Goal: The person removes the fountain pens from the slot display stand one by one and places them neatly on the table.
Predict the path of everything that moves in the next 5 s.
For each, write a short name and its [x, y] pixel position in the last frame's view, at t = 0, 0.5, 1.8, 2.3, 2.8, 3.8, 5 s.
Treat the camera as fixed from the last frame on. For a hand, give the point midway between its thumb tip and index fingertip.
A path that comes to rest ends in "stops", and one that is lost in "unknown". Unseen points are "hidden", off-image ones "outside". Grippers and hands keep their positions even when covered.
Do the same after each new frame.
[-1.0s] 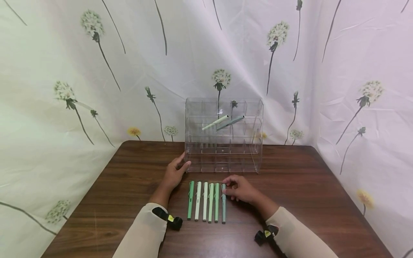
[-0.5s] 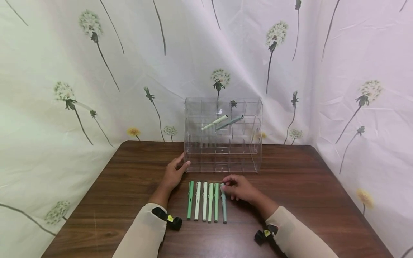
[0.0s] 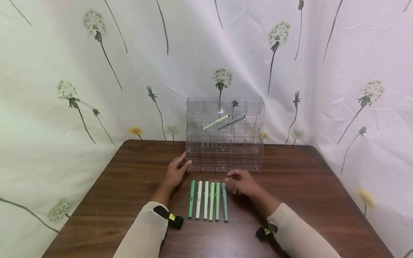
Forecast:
gray-blue fountain pen: [232, 123] [232, 123] [232, 123] [232, 122] [232, 123] [233, 121] [250, 120]
right hand: [217, 179] [224, 161] [233, 117] [228, 117] [226, 118] [228, 119] [245, 119]

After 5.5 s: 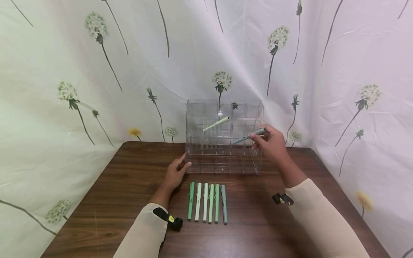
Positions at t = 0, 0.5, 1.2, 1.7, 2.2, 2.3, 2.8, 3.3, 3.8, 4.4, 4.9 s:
gray-blue fountain pen: [249, 136] [248, 153] [239, 177] [236, 189] [235, 200] [235, 201] [232, 203] stops
right hand: [243, 135] [243, 139] [231, 161] [227, 175] [225, 185] [224, 186] [223, 188] [222, 189] [220, 190] [221, 191] [221, 187]

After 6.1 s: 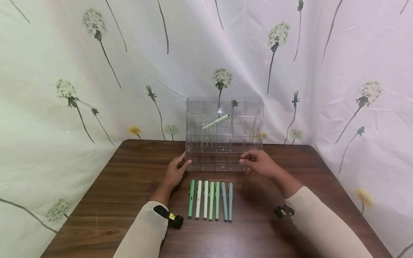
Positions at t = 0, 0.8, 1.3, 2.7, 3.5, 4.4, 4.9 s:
pale mint fountain pen: [216, 122] [216, 122] [216, 122] [217, 122] [224, 115] [235, 136] [240, 158]
right hand: [232, 161] [232, 137] [228, 120] [211, 120] [219, 115] [230, 132] [227, 141]

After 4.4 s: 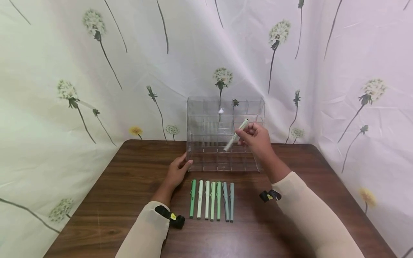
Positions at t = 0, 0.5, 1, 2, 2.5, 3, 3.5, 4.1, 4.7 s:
pale mint fountain pen: [236, 135] [241, 158] [242, 175] [246, 185] [245, 192] [242, 197] [242, 200] stops
right hand: [230, 131] [228, 140] [229, 158] [235, 172] [234, 179] [231, 185] [230, 187] stops

